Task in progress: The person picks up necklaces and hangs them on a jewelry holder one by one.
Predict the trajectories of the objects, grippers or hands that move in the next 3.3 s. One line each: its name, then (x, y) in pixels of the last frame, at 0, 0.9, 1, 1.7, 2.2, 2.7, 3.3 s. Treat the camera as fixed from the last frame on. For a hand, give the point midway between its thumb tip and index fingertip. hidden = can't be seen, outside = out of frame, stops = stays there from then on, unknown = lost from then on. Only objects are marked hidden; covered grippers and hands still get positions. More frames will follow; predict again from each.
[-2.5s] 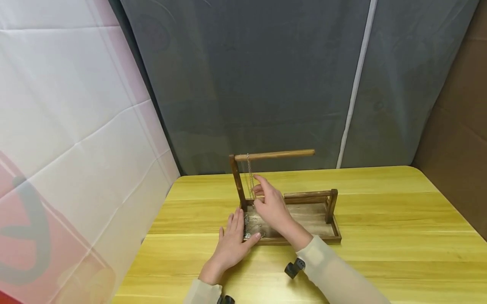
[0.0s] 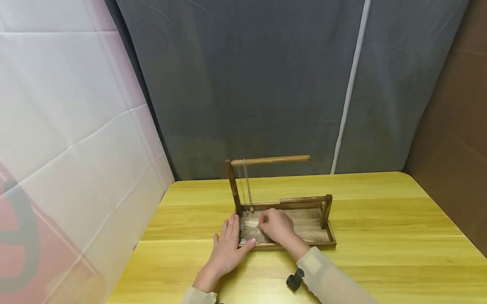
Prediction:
right hand: (250, 224) (253, 227) (254, 228) (254, 213) (252, 204) (248, 204) unknown

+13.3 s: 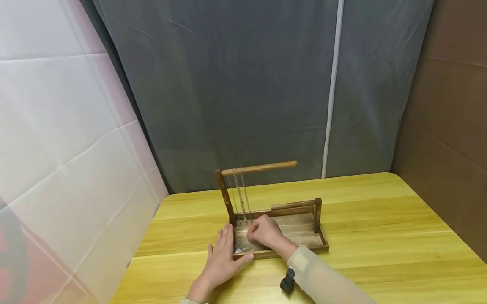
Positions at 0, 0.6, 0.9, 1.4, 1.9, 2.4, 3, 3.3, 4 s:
thin gold pendant necklace: (245, 242) (245, 242) (245, 242) (247, 241) (249, 237) (250, 237) (249, 232) (248, 223) hidden
right hand: (239, 237) (245, 236) (242, 234) (244, 237) (237, 222) (236, 217) (230, 209) (237, 202) unknown

